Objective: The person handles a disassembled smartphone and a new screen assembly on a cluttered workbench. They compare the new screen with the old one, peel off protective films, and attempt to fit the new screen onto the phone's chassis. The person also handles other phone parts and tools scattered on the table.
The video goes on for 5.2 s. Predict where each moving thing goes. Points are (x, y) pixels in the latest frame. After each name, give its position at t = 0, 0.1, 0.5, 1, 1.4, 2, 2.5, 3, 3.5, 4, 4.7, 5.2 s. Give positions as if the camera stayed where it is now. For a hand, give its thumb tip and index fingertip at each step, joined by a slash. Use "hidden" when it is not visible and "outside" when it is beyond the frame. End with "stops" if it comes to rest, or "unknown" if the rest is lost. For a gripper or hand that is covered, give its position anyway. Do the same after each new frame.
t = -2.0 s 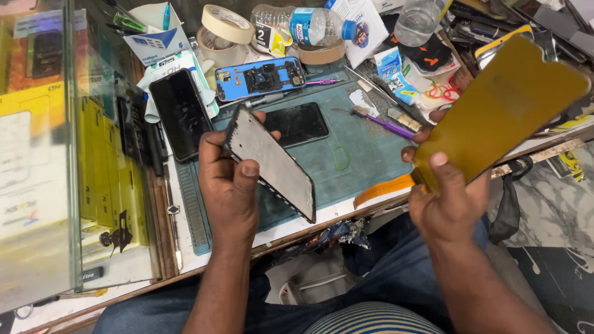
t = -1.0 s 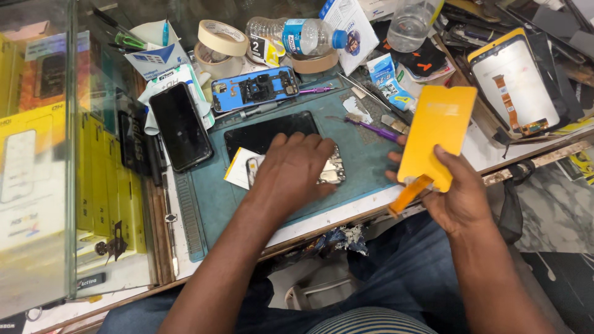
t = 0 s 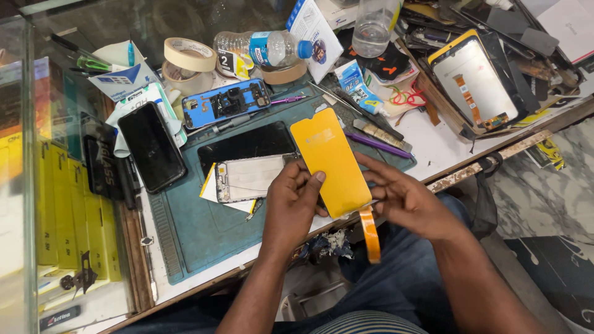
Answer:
plain yellow-backed screen: (330, 163) (330, 162) (338, 157) (438, 129) (431, 142) (430, 149) stops
black screen with silver back: hidden hidden hidden hidden hidden hidden hidden (532, 53) (552, 10) (547, 18) (540, 18) (535, 14)
left hand: (322, 173)/(325, 167) (322, 175)/(323, 168) (330, 185)/(329, 169) (343, 200)/(342, 181) (344, 203)/(342, 183) (345, 205)/(343, 186) (346, 206)/(344, 186) (346, 207)/(346, 188) (347, 207)/(347, 188) stops
right hand: (375, 209)/(357, 157) (368, 214)/(356, 157) (366, 190)/(365, 153) (457, 152)/(465, 126) (449, 159)/(462, 139) (470, 103)/(505, 90) (493, 95)/(507, 90) (546, 63)/(548, 53) outside outside (592, 43)/outside (577, 39)/(579, 34)

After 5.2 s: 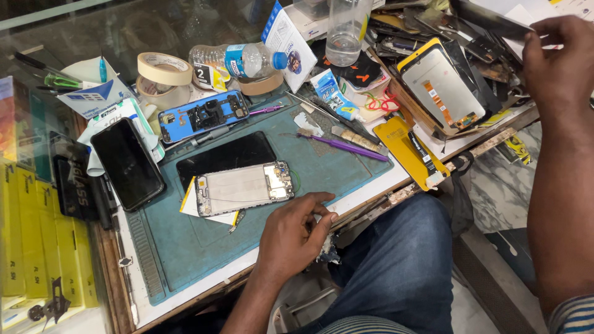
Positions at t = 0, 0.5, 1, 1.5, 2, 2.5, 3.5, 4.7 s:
bare phone chassis: (244, 188) (244, 188) (244, 188) (244, 188) (244, 188) (243, 185) (220, 164) (214, 170)
black screen with silver back: (497, 22) (472, 37) (511, 21) (373, 145) (332, 192) (369, 182) (333, 170) (278, 196)
left hand: (334, 216)/(331, 198) (333, 217)/(331, 198) (332, 217)/(332, 198) (329, 214)/(323, 184) (321, 207)/(314, 218) (269, 218)/(262, 153) (187, 168)/(221, 143) (184, 183)/(201, 142)
right hand: (535, 45)/(537, 40) (493, 67)/(496, 58) (564, 29)/(559, 25) (438, 155)/(433, 155) (342, 232)/(354, 179) (369, 220)/(360, 182) (334, 218)/(329, 168) (286, 249)/(288, 183)

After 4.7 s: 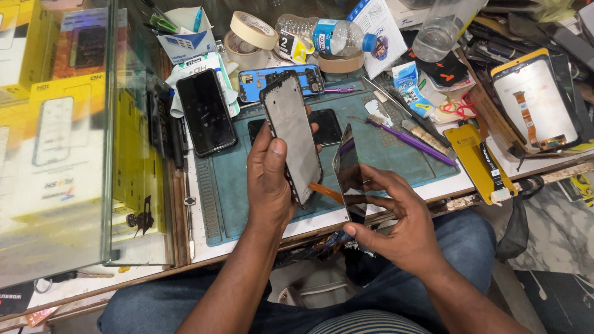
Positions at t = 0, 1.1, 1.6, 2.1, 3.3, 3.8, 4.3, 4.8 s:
bare phone chassis: (291, 137) (314, 142) (318, 152) (340, 153) (335, 163) (319, 154) (324, 149) (330, 157)
black screen with silver back: (351, 176) (349, 163) (333, 156) (362, 173) (358, 185) (346, 174) (342, 166) (341, 159)
left hand: (280, 141)/(291, 107) (303, 142)/(308, 113) (314, 145)/(312, 119) (330, 152)/(322, 121) (339, 163)/(316, 111) (320, 166)/(295, 104) (325, 169)/(298, 106) (332, 170)/(304, 109)
right hand: (348, 229)/(363, 166) (351, 203)/(348, 153) (332, 211)/(342, 155) (360, 203)/(343, 174) (364, 220)/(350, 173) (356, 227)/(353, 164) (347, 222)/(345, 156) (344, 207)/(344, 150)

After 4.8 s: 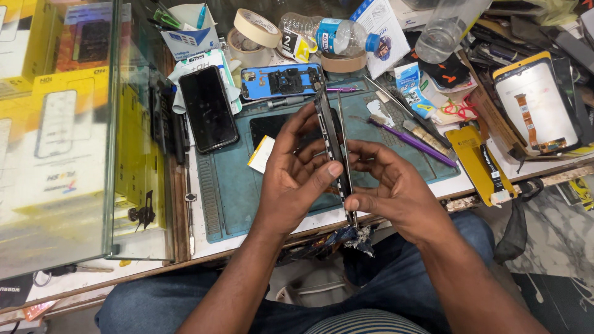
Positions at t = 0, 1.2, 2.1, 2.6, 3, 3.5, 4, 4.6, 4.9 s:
bare phone chassis: (334, 156) (335, 160) (342, 158) (341, 160) (332, 156) (327, 158) (322, 159) (327, 161) (329, 161)
black screen with silver back: (345, 158) (337, 160) (352, 157) (528, 137) (490, 170) (481, 165) (481, 165) hidden hidden
white-backed screen with orange cable: (536, 105) (536, 105) (536, 105) (536, 105) (536, 105) (536, 105) (551, 106) (497, 164) (494, 170)
left hand: (338, 168)/(310, 107) (339, 167)/(316, 110) (351, 174)/(331, 109) (348, 175)/(332, 112) (339, 168)/(323, 107) (333, 166)/(316, 111) (329, 167)/(313, 113) (334, 168)/(318, 114) (333, 168)/(318, 115)
right hand: (348, 205)/(348, 149) (341, 200)/(343, 146) (350, 203)/(357, 147) (472, 166)/(509, 136) (508, 174)/(505, 162) (527, 150)/(542, 154) (567, 127)/(589, 125) (493, 182)/(504, 180) (538, 137)/(581, 127)

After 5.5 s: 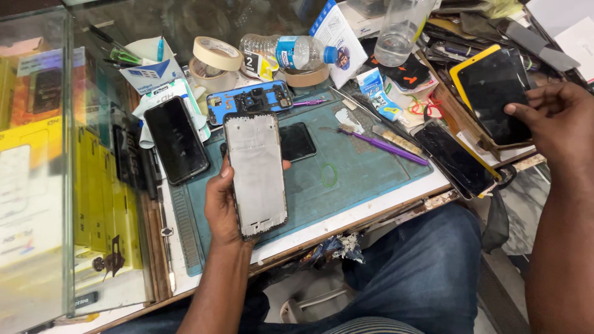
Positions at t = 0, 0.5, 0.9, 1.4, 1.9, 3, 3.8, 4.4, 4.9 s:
black screen with dark grey back: (494, 95) (506, 98) (562, 70) (456, 154) (451, 158) (451, 158) hidden hidden hidden
yellow Meetoo screen: (469, 74) (469, 74) (469, 74) (469, 74) (496, 94) (480, 131) (455, 158) stops
plain white-backed display panel: hidden hidden hidden hidden hidden hidden (544, 51) (572, 30) (592, 31)
left hand: (227, 168)/(256, 139) (231, 175)/(260, 137) (233, 172)/(260, 136) (235, 173)/(264, 132) (238, 173)/(267, 132) (241, 174)/(269, 135) stops
right hand: (510, 111)/(530, 104) (532, 105)/(550, 97) (571, 92)/outside (467, 170)/(473, 160) (513, 117)/(532, 109) (501, 142)/(510, 140) (564, 72)/(571, 58) outside outside

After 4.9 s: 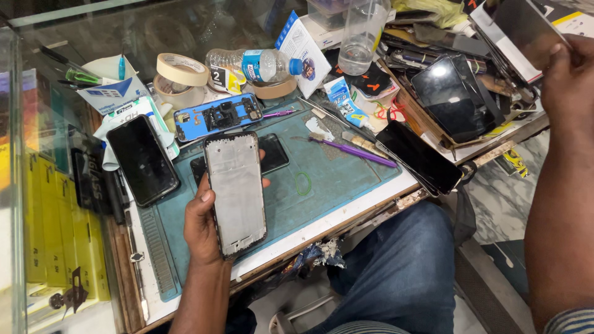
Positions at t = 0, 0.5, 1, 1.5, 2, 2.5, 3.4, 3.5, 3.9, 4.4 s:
bare phone chassis: (236, 193) (237, 194) (245, 194) (252, 194) (248, 185) (255, 181) (257, 180) (255, 181) (260, 188) (275, 215)
plain white-backed display panel: (529, 32) (493, 56) hidden hidden hidden hidden hidden hidden hidden hidden
left hand: (209, 192)/(239, 150) (209, 194)/(239, 151) (236, 193)/(244, 148) (273, 216)/(271, 168) (267, 206)/(263, 165) (270, 203)/(270, 160) (280, 191)/(276, 155) (277, 192)/(273, 157) (278, 207)/(272, 165) (294, 240)/(291, 192)
right hand: (559, 50)/(563, 41) (507, 85)/(503, 55) (433, 120)/(442, 106) (315, 178)/(315, 178) (309, 159)/(305, 166) (309, 152)/(310, 159) (300, 134)/(298, 145) (298, 137)/(298, 146) (295, 142)/(303, 151) (311, 163)/(314, 176)

